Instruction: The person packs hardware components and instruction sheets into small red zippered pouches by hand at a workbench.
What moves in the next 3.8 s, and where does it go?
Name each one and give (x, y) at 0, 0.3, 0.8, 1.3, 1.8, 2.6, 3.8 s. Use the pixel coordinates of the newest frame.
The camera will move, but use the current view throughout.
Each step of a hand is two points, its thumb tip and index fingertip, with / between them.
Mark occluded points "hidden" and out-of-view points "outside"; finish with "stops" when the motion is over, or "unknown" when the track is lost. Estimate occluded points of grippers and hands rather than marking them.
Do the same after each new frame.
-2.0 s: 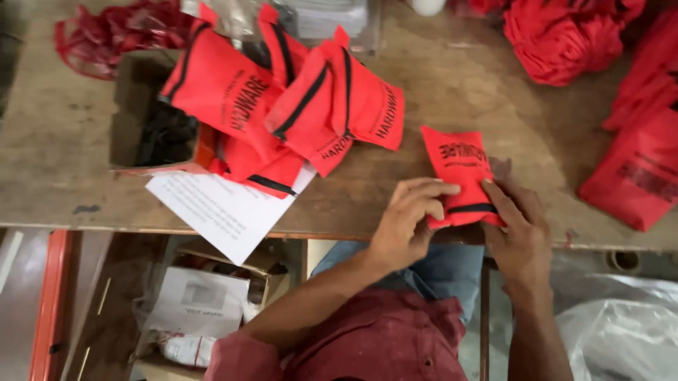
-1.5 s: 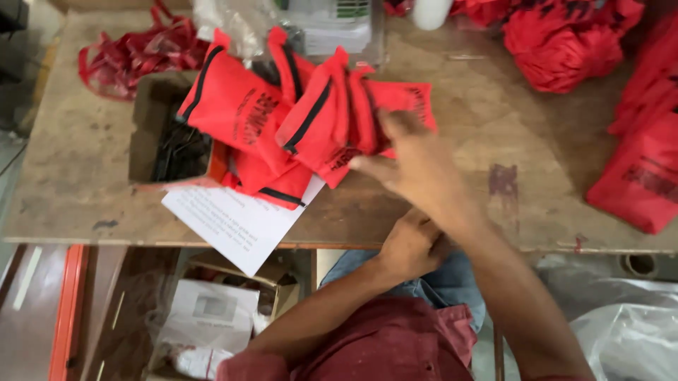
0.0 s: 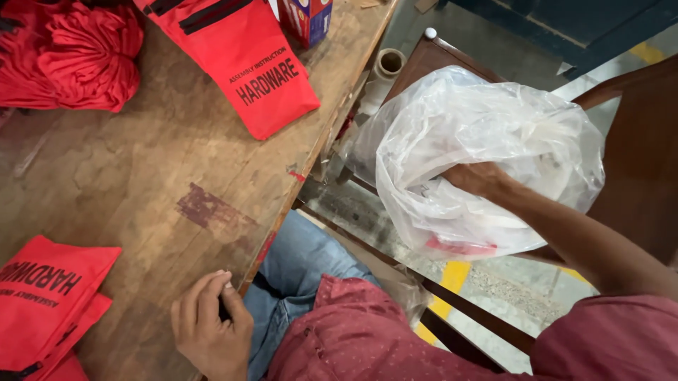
clear packet with instruction sheet and hardware: hidden hidden hidden (419, 256) (281, 280) (211, 287) (264, 293)
bunch of clear packets with white sheets: hidden hidden hidden (450, 232) (284, 249) (369, 209) hidden
left hand: (223, 282)/(226, 274) (224, 283)/(227, 275) (221, 285)/(227, 278) (294, 288)/(262, 256) (224, 294)/(265, 242) (205, 304)/(211, 277) (234, 313)/(222, 292)
right hand: (453, 178)/(440, 169) (464, 187)/(450, 181) (446, 179)/(438, 176) (481, 210)/(452, 211) (291, 216)/(275, 211) (282, 206)/(273, 193) (276, 261)/(258, 253)

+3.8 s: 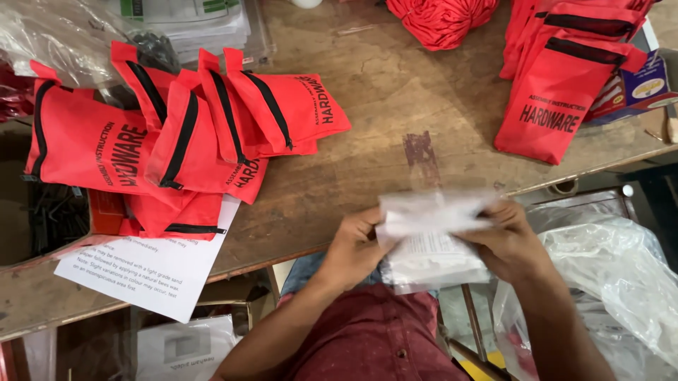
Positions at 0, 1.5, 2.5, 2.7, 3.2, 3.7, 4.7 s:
red zippered hardware pouch: (555, 101) (561, 98) (419, 143) (422, 142) (421, 133) (418, 126) (414, 125)
clear packet with instruction sheet and hardware: (434, 241) (413, 245) (419, 241) (456, 258) (491, 209) (453, 188) (435, 190)
left hand: (405, 234)/(413, 214) (397, 236)/(379, 203) (391, 225)/(385, 206) (427, 240)/(427, 226) (440, 178)/(437, 164) (430, 162)/(424, 161) (428, 164)/(425, 157)
right hand: (459, 228)/(449, 212) (577, 83)/(589, 61) (472, 185)/(477, 166) (458, 278)/(460, 221) (514, 214)/(504, 207) (473, 202)/(475, 181) (438, 189)/(438, 174)

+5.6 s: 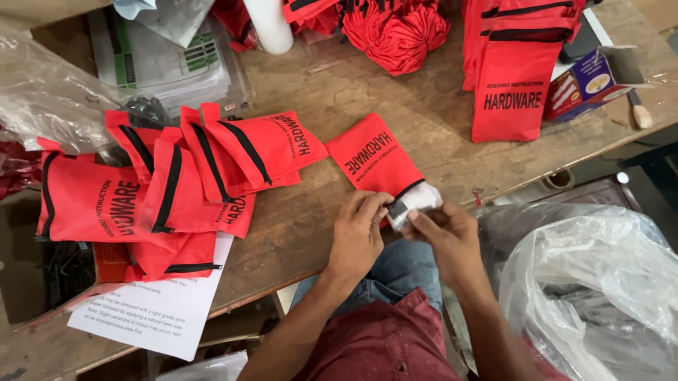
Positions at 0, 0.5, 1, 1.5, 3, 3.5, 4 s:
red zippered hardware pouch: (376, 161) (375, 161) (377, 160) (374, 159) (381, 133) (340, 145) (303, 156)
left hand: (382, 208)/(387, 197) (382, 208)/(391, 182) (387, 210)/(396, 186) (380, 229)/(358, 191) (349, 231)/(338, 205) unknown
right hand: (415, 214)/(415, 207) (407, 213)/(408, 195) (405, 200)/(413, 192) (387, 226)/(381, 204) (403, 195)/(399, 176) (287, 360)/(269, 368) outside

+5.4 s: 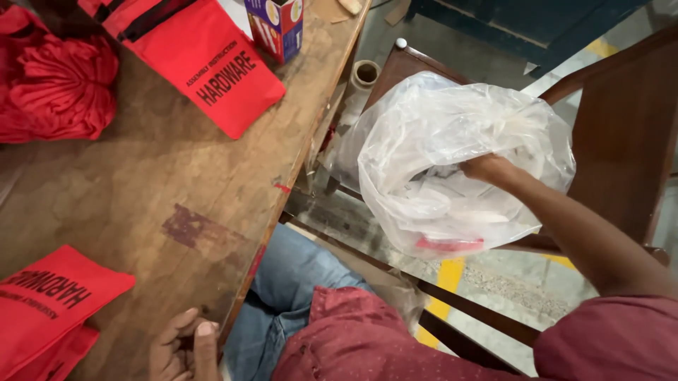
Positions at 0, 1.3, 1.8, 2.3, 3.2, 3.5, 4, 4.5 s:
clear packet with instruction sheet and hardware: hidden hidden hidden hidden (377, 237) (351, 236) (358, 239) (366, 238)
bunch of clear packets with white sheets: hidden hidden hidden (484, 169) (403, 213) (442, 165) (434, 149) (437, 146)
right hand: (459, 164)/(451, 151) (449, 147)/(441, 137) (464, 158)/(458, 148) (527, 137)/(519, 131) (419, 217)/(417, 212) (470, 166)/(472, 175) (459, 167)/(458, 162) (476, 163)/(484, 138)

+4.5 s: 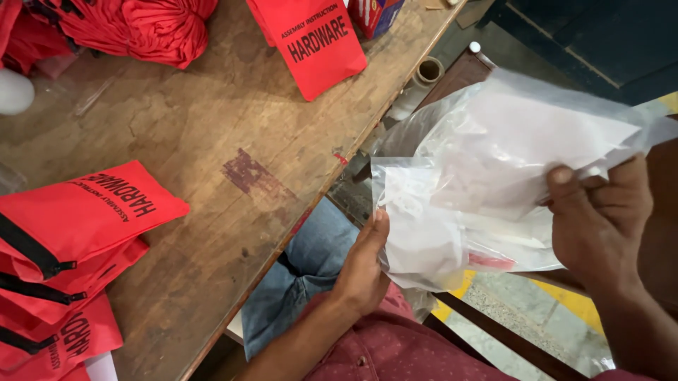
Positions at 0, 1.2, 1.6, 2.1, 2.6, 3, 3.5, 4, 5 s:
red zippered hardware pouch: (314, 37) (314, 37) (314, 37) (314, 37) (314, 37) (315, 28) (266, 39) (227, 157) (221, 156)
clear packet with instruction sheet and hardware: (417, 224) (435, 216) (439, 262) (417, 247) (397, 256) (368, 277) (360, 279) (344, 277) (318, 190)
left hand: (379, 213)/(407, 201) (404, 230)/(422, 221) (403, 258)/(415, 249) (372, 251)/(367, 248) (343, 249)/(347, 235) (318, 271)/(323, 259) (318, 271)/(316, 264) (300, 271)/(300, 263) (262, 186)/(254, 187)
right hand: (563, 173)/(578, 151) (461, 230)/(444, 213) (464, 233)/(449, 235) (432, 265)/(431, 222) (419, 268)/(407, 234) outside outside (282, 173)/(279, 158) (329, 182)/(331, 180)

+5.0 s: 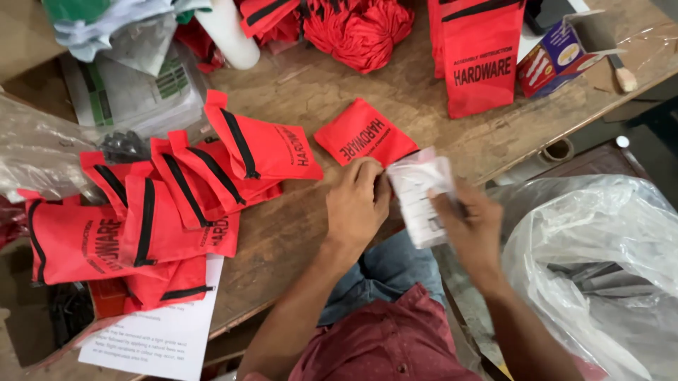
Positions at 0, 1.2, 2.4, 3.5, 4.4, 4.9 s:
red zippered hardware pouch: (366, 140) (364, 135) (378, 139) (373, 162) (362, 159) (362, 171)
clear packet with instruction sheet and hardware: (424, 198) (397, 191) hidden hidden hidden hidden
left hand: (384, 175)/(378, 173) (387, 170)/(383, 167) (406, 174)/(402, 168) (379, 226)/(383, 203) (364, 224)/(374, 214) (355, 222)/(356, 222)
right hand: (437, 194)/(439, 194) (401, 176)/(404, 161) (412, 171)/(417, 158) (442, 182)/(442, 173) (390, 213)/(389, 199) (417, 191)/(418, 169)

